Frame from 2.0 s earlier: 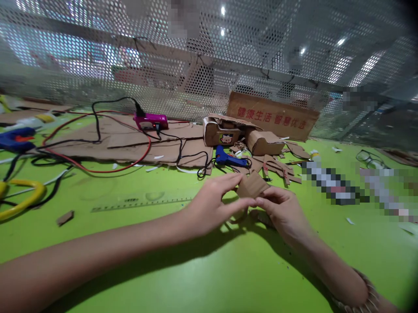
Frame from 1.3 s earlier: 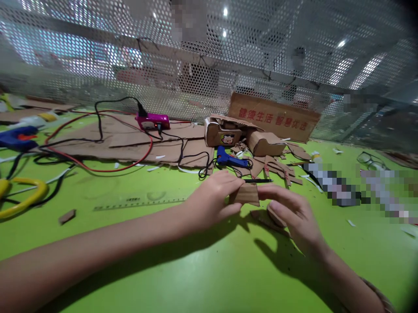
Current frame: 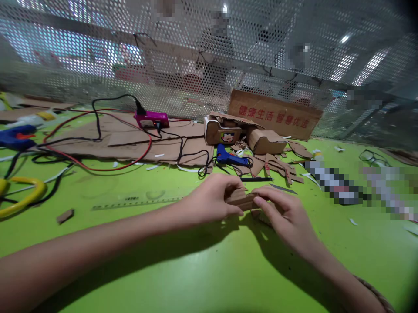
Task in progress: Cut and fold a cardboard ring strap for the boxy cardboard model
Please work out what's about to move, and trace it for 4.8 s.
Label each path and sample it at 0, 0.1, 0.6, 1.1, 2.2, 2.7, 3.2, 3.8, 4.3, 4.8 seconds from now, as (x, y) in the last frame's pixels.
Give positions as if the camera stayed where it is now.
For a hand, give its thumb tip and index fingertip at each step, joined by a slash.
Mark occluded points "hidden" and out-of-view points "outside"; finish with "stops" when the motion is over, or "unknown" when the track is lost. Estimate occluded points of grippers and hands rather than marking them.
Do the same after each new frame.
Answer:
cardboard ring with folded tab: (243, 203) (241, 206) (242, 209) (242, 210) (240, 209) (242, 210) (245, 222) (251, 215) (249, 209) (252, 217)
left hand: (243, 214)/(242, 205) (247, 221)/(239, 213) (252, 226)/(238, 220) (253, 229)/(237, 222) (252, 225)/(238, 220) (255, 229)/(248, 224) (257, 220)/(245, 220) (257, 224)/(248, 226) (256, 222)/(254, 204) (256, 209)/(243, 192)
right hand: (253, 197)/(243, 197) (252, 198)/(243, 199) (254, 201)/(241, 202) (253, 202)/(242, 213) (247, 202)/(247, 208) (248, 205)/(247, 210) (253, 206)/(253, 204) (255, 205)/(256, 211) (253, 199)/(258, 207) (264, 209)/(247, 192)

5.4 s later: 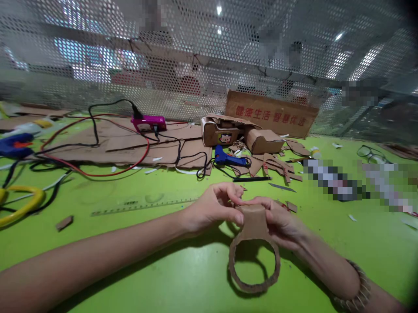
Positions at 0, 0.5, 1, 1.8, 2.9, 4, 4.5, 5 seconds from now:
cardboard ring with folded tab: (254, 237) (262, 244) (264, 222) (253, 208) (253, 210) (267, 135) (258, 140) (248, 133)
boxy cardboard camera model: (264, 142) (264, 142) (264, 142) (264, 142) (264, 142) (270, 139) (279, 145) (271, 157)
left hand: (250, 226)/(234, 207) (255, 253)/(230, 235) (247, 228)/(235, 215) (247, 215)/(232, 206) (250, 220)/(253, 191) (262, 133)/(261, 125) (252, 132)/(250, 121) (232, 131)/(240, 109)
right hand: (266, 218)/(245, 208) (258, 215)/(240, 213) unknown

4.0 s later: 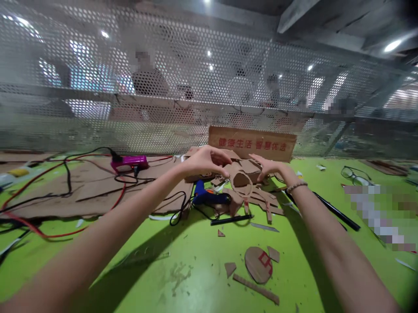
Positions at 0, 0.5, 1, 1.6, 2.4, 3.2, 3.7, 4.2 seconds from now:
cardboard ring with folded tab: (238, 177) (223, 189) (197, 198) (215, 272) (221, 258) (225, 243) (224, 242) (232, 235)
boxy cardboard camera model: (251, 170) (260, 177) (237, 211) (181, 271) stops
left hand: (232, 176)/(233, 165) (214, 183)/(215, 169) (179, 200)/(189, 176) (207, 268)/(226, 245) (215, 252)/(237, 227) (212, 238)/(230, 211) (212, 234)/(229, 210) (225, 241)/(234, 213)
right hand: (251, 168)/(249, 162) (267, 173)/(265, 166) (260, 221)/(251, 178) (246, 239)/(234, 241) (229, 239)/(218, 226) (224, 230)/(214, 215) (223, 231)/(214, 215) (228, 237)/(227, 210)

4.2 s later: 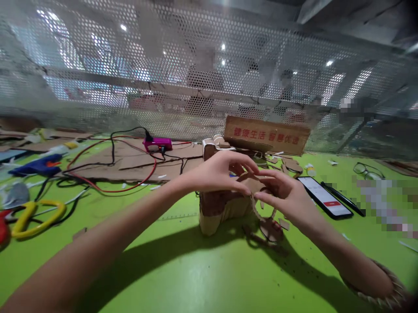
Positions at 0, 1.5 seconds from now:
cardboard ring with folded tab: (257, 191) (236, 245)
left hand: (253, 192)/(259, 176) (227, 245)/(229, 248)
right hand: (254, 192)/(252, 175) (277, 220)/(272, 191)

